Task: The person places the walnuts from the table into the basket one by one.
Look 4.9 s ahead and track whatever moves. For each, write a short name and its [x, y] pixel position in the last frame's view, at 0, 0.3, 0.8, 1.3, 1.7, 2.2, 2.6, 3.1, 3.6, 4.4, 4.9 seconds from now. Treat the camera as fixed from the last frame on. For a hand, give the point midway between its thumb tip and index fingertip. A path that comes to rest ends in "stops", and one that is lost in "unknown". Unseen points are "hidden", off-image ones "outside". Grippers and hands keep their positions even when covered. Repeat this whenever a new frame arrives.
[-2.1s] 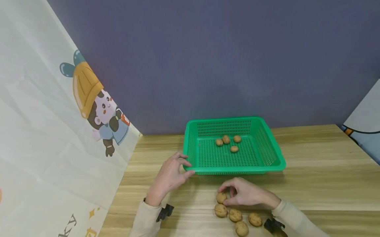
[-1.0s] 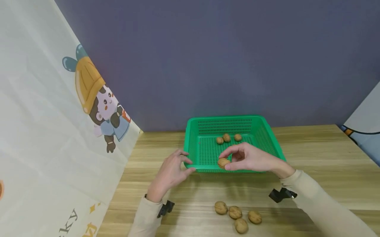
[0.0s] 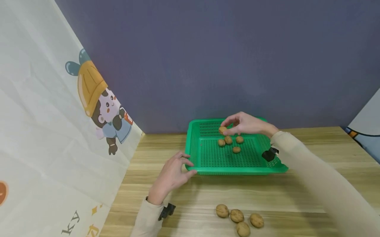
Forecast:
brown walnut: [223, 130] [224, 133] [222, 144] [223, 150] stops
right hand: [225, 131] [224, 133] [223, 144] [225, 150] [224, 152] [224, 140] [224, 153] [227, 193] [225, 204] [222, 215] [222, 217]

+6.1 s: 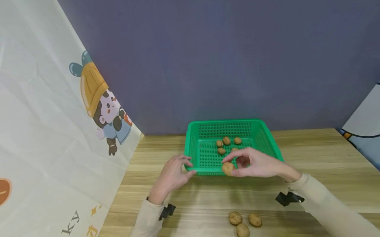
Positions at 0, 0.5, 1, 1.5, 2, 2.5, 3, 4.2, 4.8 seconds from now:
brown walnut: [228, 169] [218, 138] [214, 127] [213, 133] [213, 140] stops
right hand: [230, 170] [219, 139] [216, 128] [214, 133] [215, 139] [215, 141] [215, 132] [231, 205] [238, 215]

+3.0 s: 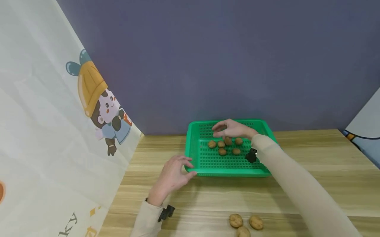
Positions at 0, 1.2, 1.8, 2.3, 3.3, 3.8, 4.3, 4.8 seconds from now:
brown walnut: [236, 221] [236, 221] [236, 221] [237, 217] [243, 184] [238, 155] [234, 136] [234, 137]
right hand: [215, 133] [230, 210] [237, 220] [238, 220] [245, 187] [241, 155] [236, 135] [235, 135]

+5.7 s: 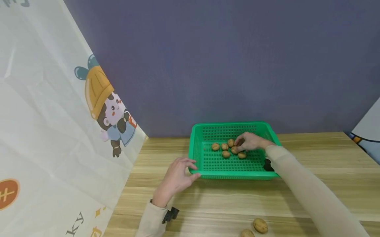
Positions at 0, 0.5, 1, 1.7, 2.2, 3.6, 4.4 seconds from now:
brown walnut: [248, 234] [248, 234] [248, 234] [248, 234] [248, 234] [252, 215] [242, 158]
right hand: [237, 149] [236, 142] [236, 160] [246, 227] [247, 236] [256, 217] [245, 160]

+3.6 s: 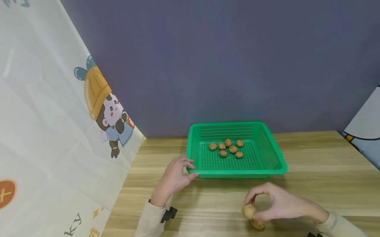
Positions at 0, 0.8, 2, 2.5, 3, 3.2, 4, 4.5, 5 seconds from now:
brown walnut: [249, 211] [239, 156] [214, 147] [214, 154] stops
right hand: [253, 213] [242, 158] [216, 148] [215, 155] [214, 156] [215, 153] [228, 178] [247, 211] [257, 222]

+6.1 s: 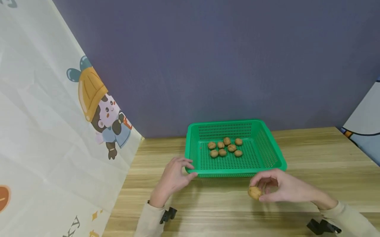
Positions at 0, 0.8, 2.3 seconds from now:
brown walnut: [255, 192] [243, 144] [239, 148]
right hand: [259, 195] [247, 145] [241, 148]

